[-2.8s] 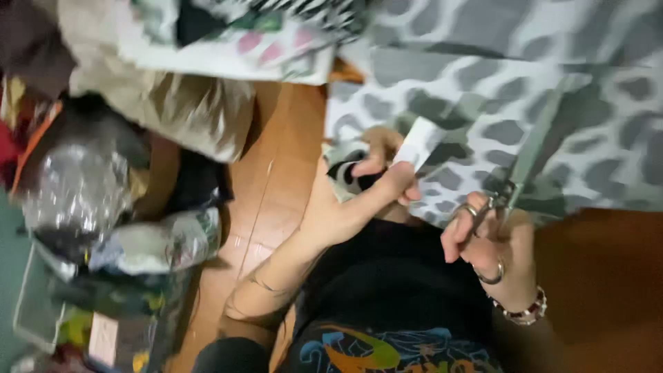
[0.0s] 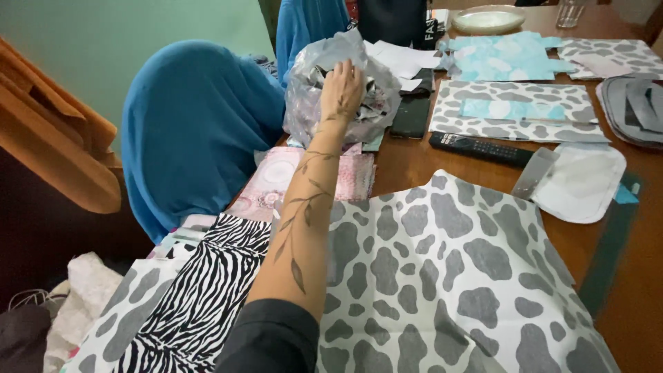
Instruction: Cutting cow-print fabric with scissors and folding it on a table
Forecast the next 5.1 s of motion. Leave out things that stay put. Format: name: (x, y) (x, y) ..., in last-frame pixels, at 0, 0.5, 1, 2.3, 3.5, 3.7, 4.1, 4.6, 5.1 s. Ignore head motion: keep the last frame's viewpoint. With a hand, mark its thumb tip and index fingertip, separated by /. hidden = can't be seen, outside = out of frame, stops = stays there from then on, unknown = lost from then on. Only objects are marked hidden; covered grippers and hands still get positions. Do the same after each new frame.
large cow-print fabric sheet: (445, 285) (445, 285) (468, 365) outside stops
left hand: (357, 78)/(358, 73) (383, 122)/(356, 108) outside outside outside outside outside outside outside

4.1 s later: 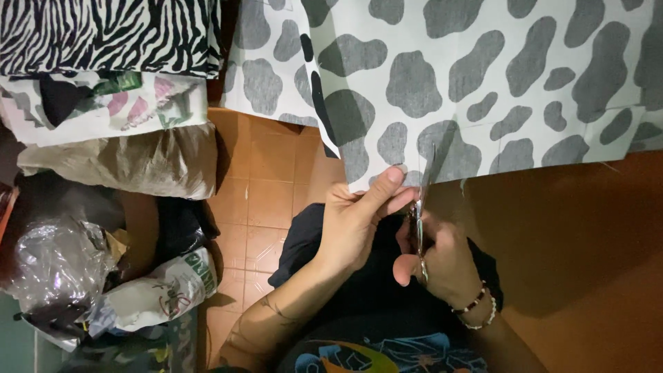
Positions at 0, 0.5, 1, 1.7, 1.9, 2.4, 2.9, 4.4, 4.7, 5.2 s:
metal scissors: (420, 205) (418, 207) (419, 203) (419, 199) (421, 192) (419, 188) (420, 226) (470, 218) (468, 214) (465, 212)
notched cow-print fabric panel: (471, 83) (470, 89) (468, 90) (466, 93) (465, 101) (461, 101) (464, 87) (449, 95) (447, 97) (442, 97)
left hand: (395, 177)/(400, 179) (400, 175)/(401, 174) (401, 175)/(401, 172) (396, 177)/(400, 182) (399, 188)/(402, 202) (402, 189)/(406, 203) (382, 173)/(392, 174) (466, 175)/(451, 196) (462, 175)/(448, 194) (463, 171)/(446, 191)
right hand: (404, 272)/(407, 244) (382, 277)/(407, 246) (381, 256)/(408, 252) (386, 268)/(404, 250) (386, 261)/(400, 233) (386, 256)/(400, 235) (414, 308)/(406, 264) (437, 277)/(454, 266) (435, 255)/(453, 270) (428, 255)/(446, 275)

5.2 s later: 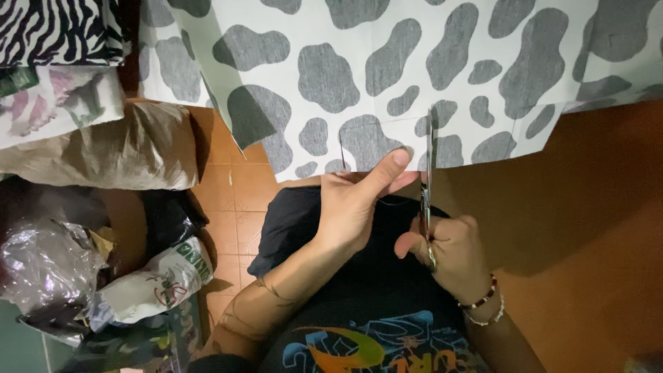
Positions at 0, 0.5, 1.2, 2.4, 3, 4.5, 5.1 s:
metal scissors: (427, 189) (423, 181) (407, 175) (419, 200) (414, 199) (361, 180) (334, 175)
notched cow-print fabric panel: (390, 64) (383, 74) (366, 80) (323, 68) (317, 71) (289, 72) (285, 73)
small cow-print fabric rectangle: hidden hidden hidden (289, 181) (283, 182) (254, 180) (251, 185)
left hand: (412, 148)/(404, 168) (402, 142)/(398, 165) (379, 154)/(378, 167) (296, 182)/(286, 140) (291, 183)/(282, 144) (268, 185)/(263, 158) (268, 195)/(258, 169)
right hand: (390, 237)/(411, 255) (384, 245)/(410, 245) (385, 238)/(400, 249) (438, 252)/(459, 266) (454, 236)/(457, 264) (390, 211)/(409, 234) (352, 238)/(396, 212)

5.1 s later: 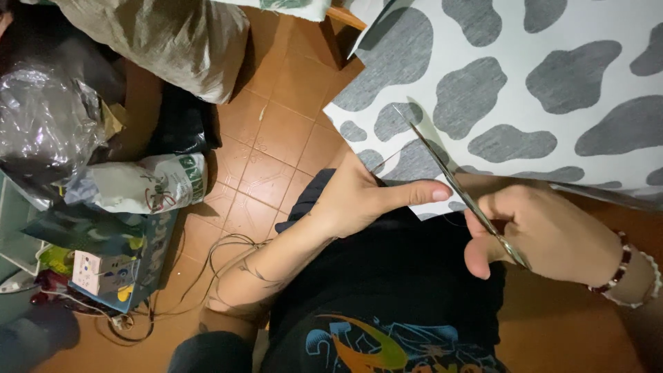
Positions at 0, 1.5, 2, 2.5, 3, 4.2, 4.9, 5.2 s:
metal scissors: (456, 186) (471, 191) (516, 184) (530, 216) (569, 265) (549, 293) (558, 325) outside
notched cow-print fabric panel: (554, 83) (609, 94) (609, 94) outside outside outside outside outside
small cow-print fabric rectangle: (420, 174) (390, 214) outside hidden hidden hidden outside outside
left hand: (442, 195)/(435, 161) (388, 222)/(413, 216) outside (503, 217)/(500, 167) (516, 141)/(521, 106) (516, 242)/(551, 206) (557, 207)/(618, 204) (595, 205)/outside
right hand: (450, 257)/(510, 254) (469, 245)/(508, 255) (497, 231)/(541, 258) (568, 321)/(530, 274) outside/(557, 337) (528, 305)/(538, 333) (532, 362)/(510, 364) outside/(544, 343)

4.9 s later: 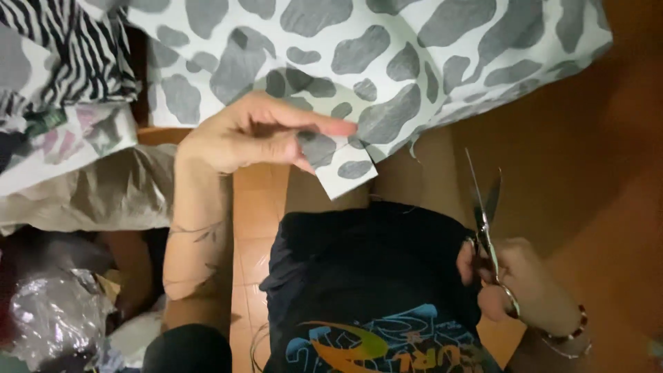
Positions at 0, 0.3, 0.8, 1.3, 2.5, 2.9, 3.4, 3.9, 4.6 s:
metal scissors: (484, 230) (521, 203) (502, 164) (461, 177) (449, 143) (448, 137) (445, 129) (446, 109) (443, 104)
notched cow-print fabric panel: (357, 47) (323, 0) (344, 7) outside outside outside outside outside outside
left hand: (297, 156)/(336, 131) (336, 138)/(352, 96) (361, 170)/(401, 134) (452, 58)/outside (434, 52)/outside (429, 45)/outside (431, 43)/outside (429, 62)/outside (420, 46)/outside
right hand: (487, 273)/(470, 286) (495, 274)/(462, 250) (479, 229)/(455, 217) (442, 253)/(435, 214) (427, 204)/(438, 196) (412, 196)/(443, 193) (408, 189)/(442, 190) (431, 163)/(430, 165) (442, 171)/(427, 169)

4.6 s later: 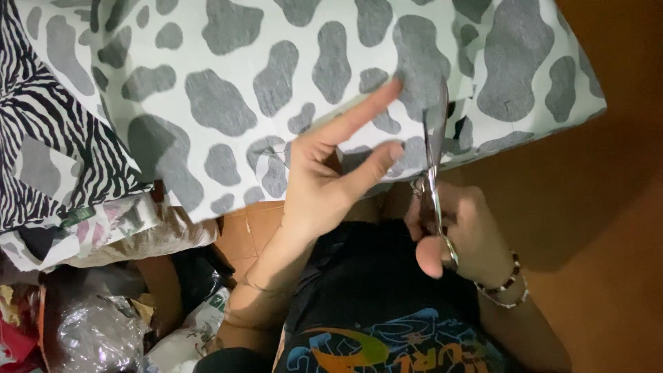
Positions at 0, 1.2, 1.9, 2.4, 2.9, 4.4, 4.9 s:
metal scissors: (432, 178) (531, 156) (627, 184) (570, 165) (553, 152) (637, 215) (632, 210)
notched cow-print fabric panel: (278, 85) (354, 73) (353, 98) (336, 71) (336, 71) hidden outside
tiny cow-print corner offcut: hidden hidden hidden (95, 221) outside (37, 169) (37, 169)
left hand: (399, 149)/(392, 90) (454, 151)/(454, 89) (436, 134)/(494, 113) (81, 222)/(65, 237) outside unknown
right hand: (429, 259)/(422, 232) (509, 182)/(504, 192) (537, 180)/(521, 179) (525, 184)/(531, 193) (514, 177)/(498, 184) (560, 222)/(542, 251) (566, 217)/(548, 239)

